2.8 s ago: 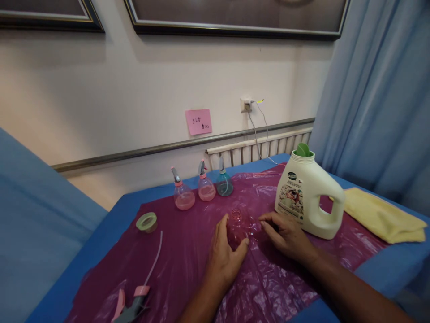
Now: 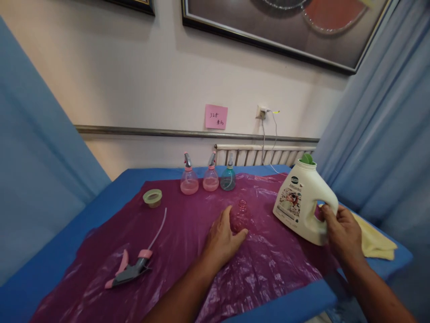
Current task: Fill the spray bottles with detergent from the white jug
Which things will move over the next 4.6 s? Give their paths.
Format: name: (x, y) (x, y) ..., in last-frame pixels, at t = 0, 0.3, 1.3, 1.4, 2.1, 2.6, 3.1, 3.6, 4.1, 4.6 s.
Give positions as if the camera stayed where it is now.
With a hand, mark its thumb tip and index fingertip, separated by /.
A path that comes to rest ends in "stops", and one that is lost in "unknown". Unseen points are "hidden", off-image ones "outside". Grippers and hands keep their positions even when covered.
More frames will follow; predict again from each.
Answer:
white detergent jug: (304, 203) (308, 202) (317, 213) (318, 213) (321, 209) (323, 206) (322, 205) (323, 204) stops
right hand: (321, 204)/(322, 207) (324, 195)/(324, 194) (307, 198)/(294, 184) (306, 199)/(294, 184) (306, 193)/(292, 180) (302, 189)/(290, 178) (301, 188)/(287, 178) (299, 189)/(284, 177) stops

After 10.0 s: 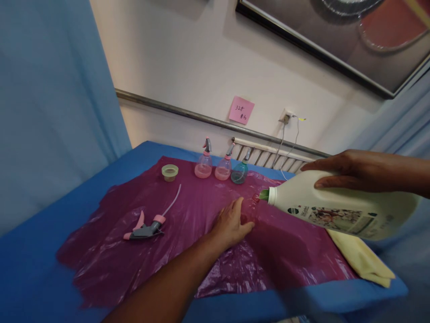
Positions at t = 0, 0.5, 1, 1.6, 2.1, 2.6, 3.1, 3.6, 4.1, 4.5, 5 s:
white detergent jug: (338, 205) (339, 204) (339, 204) (339, 203) (339, 203) (340, 201) (340, 200) (339, 198) (338, 197) (337, 198) (329, 211)
right hand: (316, 186)/(301, 180) (315, 186)/(302, 181) (315, 184)/(302, 181) (317, 185)/(300, 179) (317, 186)/(299, 178) (313, 183)/(297, 175) (315, 182)/(295, 172) (309, 181)/(295, 176) (309, 179)/(293, 176) (309, 180)/(295, 177) (317, 190)/(299, 179)

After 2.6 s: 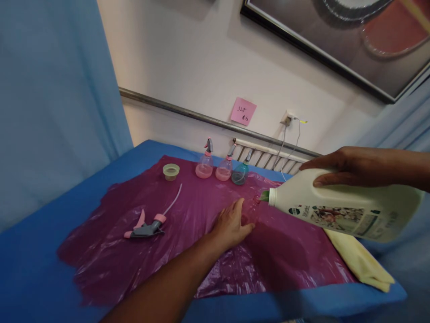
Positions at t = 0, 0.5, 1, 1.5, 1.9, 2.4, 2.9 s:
white detergent jug: (341, 204) (341, 202) (340, 200) (339, 199) (338, 200) (330, 213) (310, 219)
right hand: (315, 185)/(298, 177) (316, 184)/(297, 174) (311, 182)/(296, 178) (311, 181)/(295, 177) (311, 182)/(296, 178) (318, 192)/(300, 180) (320, 205)/(314, 193)

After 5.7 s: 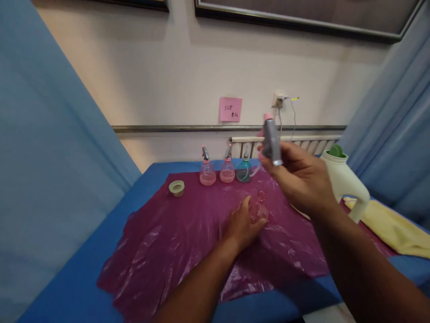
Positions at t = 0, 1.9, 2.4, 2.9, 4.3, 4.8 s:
grey and pink spray head with tube: (271, 141) (265, 182) stops
right hand: (260, 163)/(256, 149) (256, 191)/(264, 191) (249, 189)/(256, 189) (262, 193)/(263, 190) (260, 197)/(257, 190) (260, 198)/(256, 192)

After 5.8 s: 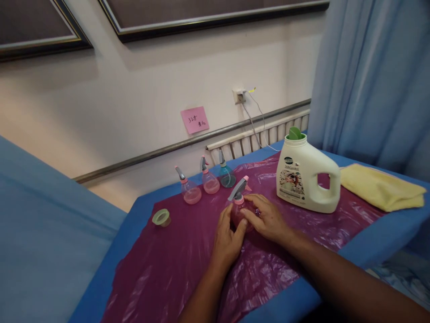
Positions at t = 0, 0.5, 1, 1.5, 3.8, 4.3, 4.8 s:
white detergent jug: (306, 175) (306, 175) (306, 175) (306, 175) (306, 175) (301, 176) (216, 194)
left hand: (243, 220)/(234, 204) (231, 221)/(215, 198) (226, 228)/(209, 200) (227, 230)/(210, 201) (226, 218)/(228, 229) (225, 216)/(228, 216) (234, 237)/(227, 219)
right hand: (244, 210)/(240, 200) (251, 213)/(245, 198) (249, 217)/(242, 191) (247, 214)/(241, 189) (308, 171)/(314, 153) (317, 170)/(320, 178) (231, 233)/(231, 211)

